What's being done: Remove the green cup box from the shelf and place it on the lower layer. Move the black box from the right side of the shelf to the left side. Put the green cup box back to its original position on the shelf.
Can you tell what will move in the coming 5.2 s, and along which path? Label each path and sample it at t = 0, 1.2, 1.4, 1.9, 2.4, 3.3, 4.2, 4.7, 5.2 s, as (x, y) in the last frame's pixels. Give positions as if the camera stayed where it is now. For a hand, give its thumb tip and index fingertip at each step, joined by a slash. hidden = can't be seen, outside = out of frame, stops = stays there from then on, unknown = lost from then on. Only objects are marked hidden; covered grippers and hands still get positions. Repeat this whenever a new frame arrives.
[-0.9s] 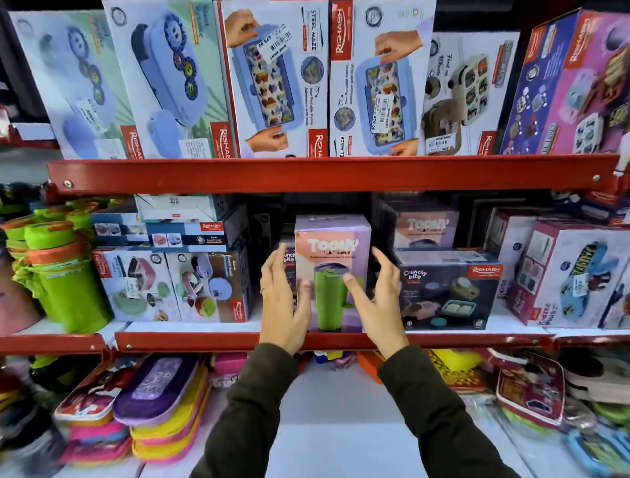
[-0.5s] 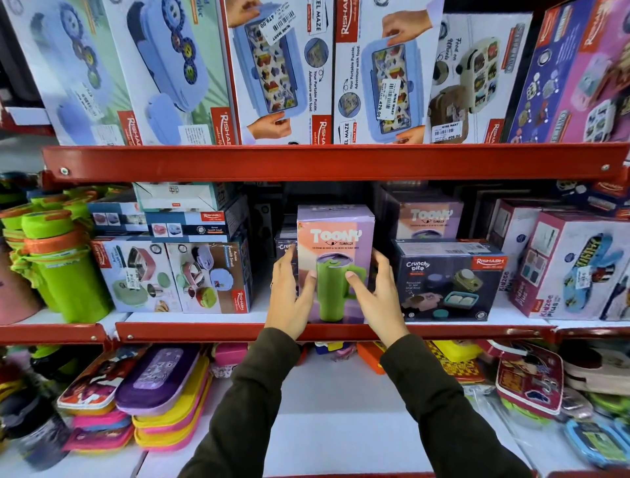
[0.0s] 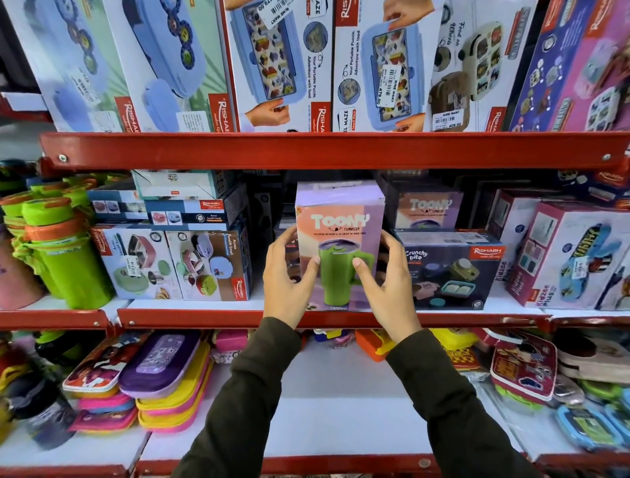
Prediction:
purple Toony green tumbler box: (339, 246) (368, 396) stops
black Crunchy Bite lunchbox box: (449, 271) (449, 271) (449, 271) (449, 271) (445, 270) (364, 278) (327, 274) (322, 273) (321, 273)
left hand: (315, 259)/(296, 228) (348, 408)/(337, 390) (351, 415)/(332, 398) (382, 320)/(364, 301) (411, 287)/(387, 259) (311, 287)/(301, 267) (280, 291)/(273, 265) (277, 290)/(268, 266) (304, 376)/(314, 346)
right hand: (359, 259)/(378, 230) (391, 411)/(402, 394) (394, 416)/(404, 389) (457, 330)/(465, 302) (479, 291)/(485, 272) (421, 289)/(420, 271) (375, 291)/(377, 272) (372, 289)/(374, 270) (420, 377)/(414, 363)

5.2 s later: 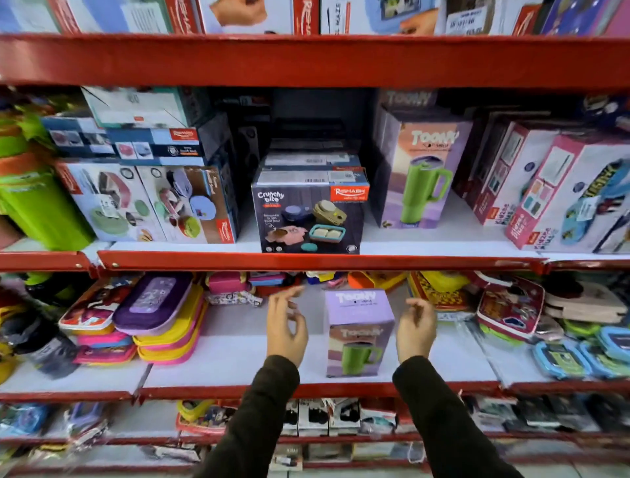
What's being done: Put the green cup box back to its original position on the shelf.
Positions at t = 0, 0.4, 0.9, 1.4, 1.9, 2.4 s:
purple Toony green tumbler box: (357, 334) (360, 336) (391, 316) (431, 258) (447, 231) (441, 191)
left hand: (294, 316)/(303, 288) (336, 362)/(326, 320) (357, 335)/(349, 303) (390, 251)/(378, 219) (408, 223)/(395, 192) (408, 193)/(399, 164)
right hand: (409, 317)/(403, 304) (379, 362)/(383, 338) (421, 339)/(434, 311) (469, 269)/(482, 252) (483, 245)/(501, 222) (471, 210)/(478, 185)

